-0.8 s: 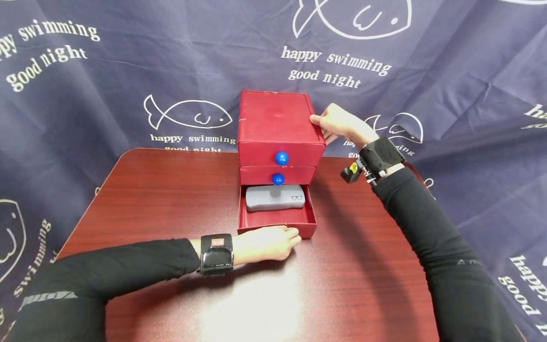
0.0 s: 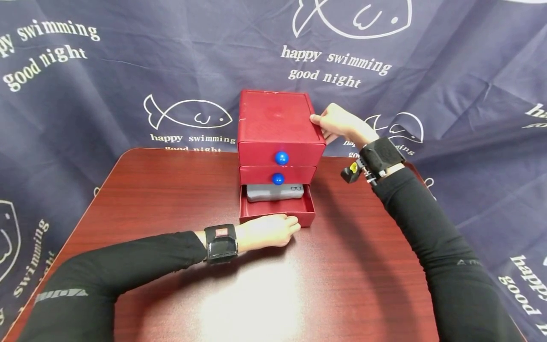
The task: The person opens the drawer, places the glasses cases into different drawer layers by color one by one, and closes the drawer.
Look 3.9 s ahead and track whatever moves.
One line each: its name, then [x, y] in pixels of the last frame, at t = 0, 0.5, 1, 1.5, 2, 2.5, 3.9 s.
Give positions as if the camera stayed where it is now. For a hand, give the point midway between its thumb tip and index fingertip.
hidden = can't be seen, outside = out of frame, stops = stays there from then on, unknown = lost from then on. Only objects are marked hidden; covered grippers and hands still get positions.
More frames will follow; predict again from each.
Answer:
red plastic drawer: [277, 206] [276, 202] [276, 200] [276, 196] [276, 193] [276, 190] hidden
left hand: [284, 232] [284, 225] [284, 221] [284, 213] [283, 209] [282, 203] unknown

